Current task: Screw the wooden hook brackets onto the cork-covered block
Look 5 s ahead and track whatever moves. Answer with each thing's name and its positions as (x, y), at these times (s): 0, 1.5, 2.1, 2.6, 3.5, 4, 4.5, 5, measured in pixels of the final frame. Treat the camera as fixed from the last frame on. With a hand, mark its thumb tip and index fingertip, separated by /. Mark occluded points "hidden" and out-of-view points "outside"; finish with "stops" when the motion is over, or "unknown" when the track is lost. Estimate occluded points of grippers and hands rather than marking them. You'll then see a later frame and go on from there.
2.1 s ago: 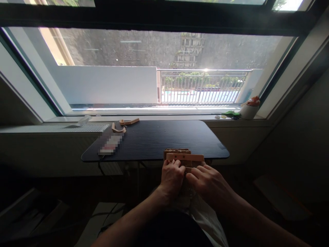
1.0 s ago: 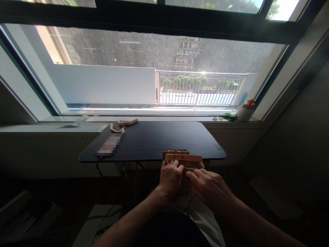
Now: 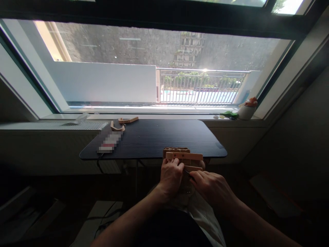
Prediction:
left hand: (181, 168)/(182, 170) (182, 168)/(182, 169) (183, 169)/(183, 169) (182, 168)/(182, 169) (181, 169)/(181, 169) (182, 169)/(181, 171) (181, 169)/(181, 171) (173, 173)/(175, 168)

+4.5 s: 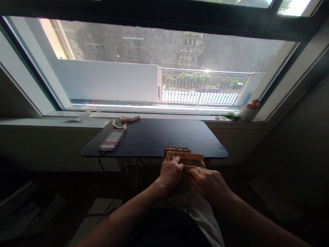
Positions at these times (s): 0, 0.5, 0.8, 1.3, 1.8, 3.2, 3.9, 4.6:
cork-covered block: (185, 172) (182, 173) (182, 173) (179, 173) (178, 172) (177, 151) stops
wooden hook bracket: (187, 167) (185, 168) (185, 168) (183, 168) (180, 168) (177, 141) (181, 142) (183, 141)
black-handled screwdriver: (190, 174) (189, 174) (192, 174) (188, 173) (184, 173) (180, 137) (181, 131) hidden
left hand: (182, 168)/(182, 170) (174, 172)/(175, 167) (174, 171)/(176, 168) (174, 171)/(175, 168) (167, 172)/(168, 162) (168, 143)/(164, 133) (177, 143)/(175, 142) (180, 142)/(180, 140)
right hand: (195, 177)/(194, 179) (194, 177)/(194, 180) (193, 175)/(194, 176) (191, 179)/(187, 183) (188, 175)/(189, 180) (180, 138)/(180, 134) (183, 133)/(180, 132) (179, 135)/(180, 129)

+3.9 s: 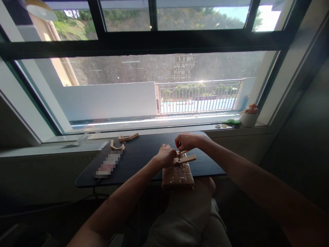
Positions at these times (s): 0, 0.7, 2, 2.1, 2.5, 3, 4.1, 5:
left hand: (177, 162)/(175, 161) (180, 161)/(180, 157) (186, 161)/(178, 160) (185, 161)/(178, 160) (184, 162)/(178, 159) stops
right hand: (181, 150)/(179, 149) (178, 154)/(178, 146) (177, 142)/(178, 142) stops

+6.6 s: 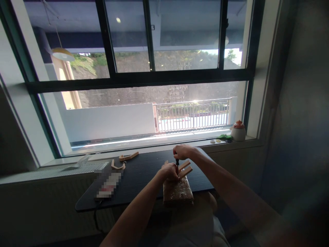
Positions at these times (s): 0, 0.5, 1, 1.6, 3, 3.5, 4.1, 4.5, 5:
left hand: (179, 179)/(178, 177) (180, 180)/(177, 176) (180, 179)/(177, 176) (180, 179)/(177, 176) (171, 179)/(168, 170) stops

